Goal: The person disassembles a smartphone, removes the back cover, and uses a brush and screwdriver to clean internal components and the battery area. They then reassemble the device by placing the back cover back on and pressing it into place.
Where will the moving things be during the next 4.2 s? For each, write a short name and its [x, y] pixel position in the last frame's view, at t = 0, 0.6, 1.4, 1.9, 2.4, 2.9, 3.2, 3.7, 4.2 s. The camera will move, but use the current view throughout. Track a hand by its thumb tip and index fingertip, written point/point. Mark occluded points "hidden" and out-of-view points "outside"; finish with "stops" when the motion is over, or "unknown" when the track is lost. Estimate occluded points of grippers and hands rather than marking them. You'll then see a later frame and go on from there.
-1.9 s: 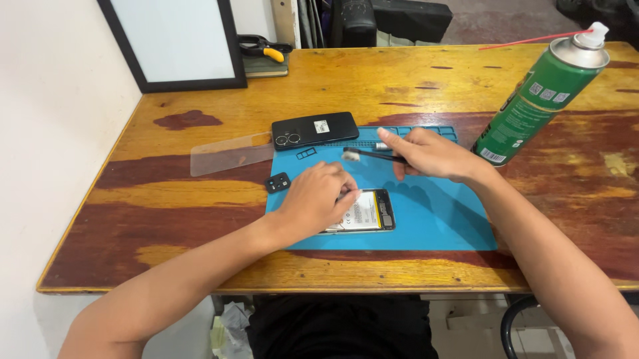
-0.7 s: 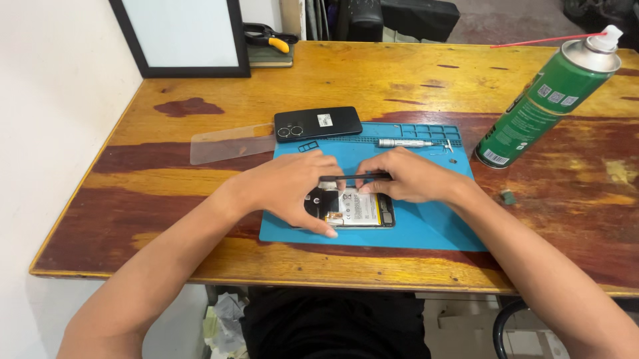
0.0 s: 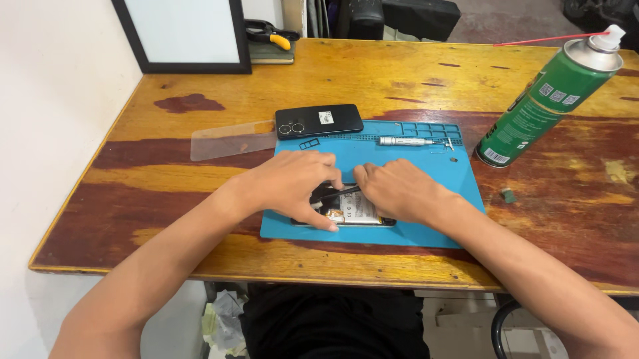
black cleaning brush: [341, 192] [364, 185] [349, 190] [358, 186] [357, 188] [351, 191] [366, 188] [397, 168] [397, 188]
left hand: [331, 232]/[331, 190] [325, 236]/[324, 195] [327, 236]/[322, 193] [325, 235]/[323, 195] [325, 234]/[325, 192] [330, 226]/[329, 186] [328, 226]/[357, 182] stops
right hand: [377, 196]/[373, 181] [373, 195]/[359, 186] [368, 194]/[368, 184] [381, 187]/[367, 179] [372, 193]/[367, 185] [377, 195]/[374, 184] [379, 195]/[373, 183] [408, 158]/[422, 162] [405, 176]/[419, 173]

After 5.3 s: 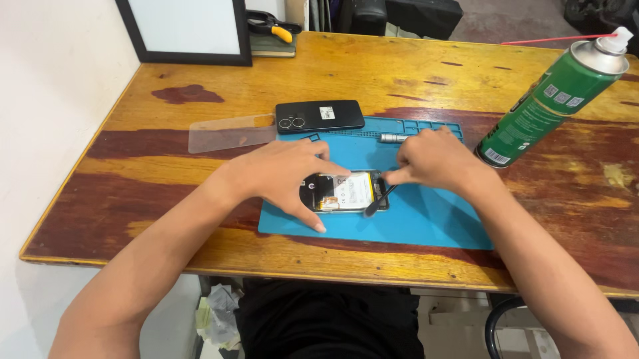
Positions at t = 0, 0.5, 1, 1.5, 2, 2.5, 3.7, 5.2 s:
black cleaning brush: [386, 192] [371, 198] [347, 192] [348, 172] [349, 170] [342, 171] [344, 196] [363, 174]
small square camera lens cover: hidden hidden hidden [272, 176] [273, 175] [276, 168] [301, 156] [295, 151]
left hand: [317, 235]/[345, 176] [296, 232]/[330, 175] [313, 163]/[323, 168] [307, 141]/[313, 147] [272, 172]/[281, 155] [270, 183]/[270, 158] [301, 175]/[317, 148] [300, 171]/[307, 149]
right hand: [388, 181]/[411, 170] [369, 186]/[403, 179] [347, 173]/[376, 173] [352, 152]/[377, 155] [358, 150]/[381, 158] [351, 153]/[374, 164] [350, 174]/[368, 176] [374, 157]/[393, 159]

